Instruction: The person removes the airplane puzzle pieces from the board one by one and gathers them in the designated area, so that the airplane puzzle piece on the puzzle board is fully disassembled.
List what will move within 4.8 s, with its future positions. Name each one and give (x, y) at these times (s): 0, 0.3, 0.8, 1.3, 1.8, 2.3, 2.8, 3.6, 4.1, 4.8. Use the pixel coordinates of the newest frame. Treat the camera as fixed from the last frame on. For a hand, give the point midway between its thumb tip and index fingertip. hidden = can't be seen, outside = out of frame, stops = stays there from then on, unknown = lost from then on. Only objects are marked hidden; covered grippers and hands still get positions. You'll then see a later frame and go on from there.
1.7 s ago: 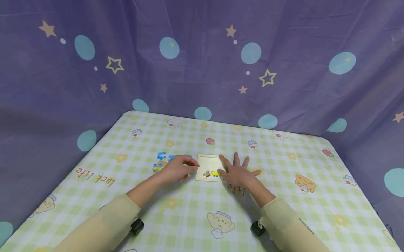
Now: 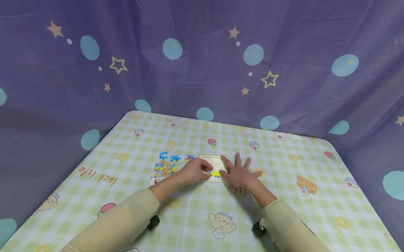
yellow and red puzzle piece: (211, 176) (211, 175) (211, 174) (211, 175) (213, 174) (205, 176) (195, 174) (180, 172) (175, 180) (174, 180)
left hand: (207, 174) (207, 175) (207, 175) (207, 173) (207, 172) (200, 173) (189, 171) (174, 169) (170, 177) (169, 177)

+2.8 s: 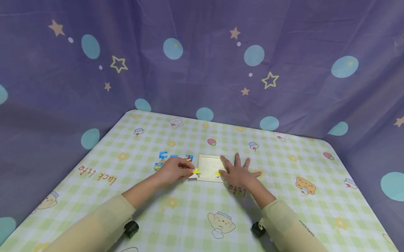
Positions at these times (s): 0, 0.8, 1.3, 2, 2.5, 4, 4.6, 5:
yellow and red puzzle piece: (194, 174) (179, 172) (175, 180) (174, 179) (174, 180) hidden hidden hidden
left hand: (189, 171) (174, 169) (169, 176) (169, 176) (168, 176) (202, 169) (215, 172) (215, 175)

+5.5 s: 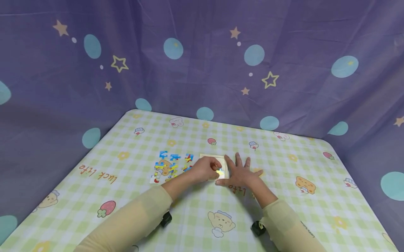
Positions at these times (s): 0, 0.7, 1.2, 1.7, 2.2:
yellow and blue puzzle piece: (220, 173) (220, 172) (215, 172) (202, 174) (192, 177)
left hand: (215, 173) (216, 169) (210, 169) (198, 171) (187, 173)

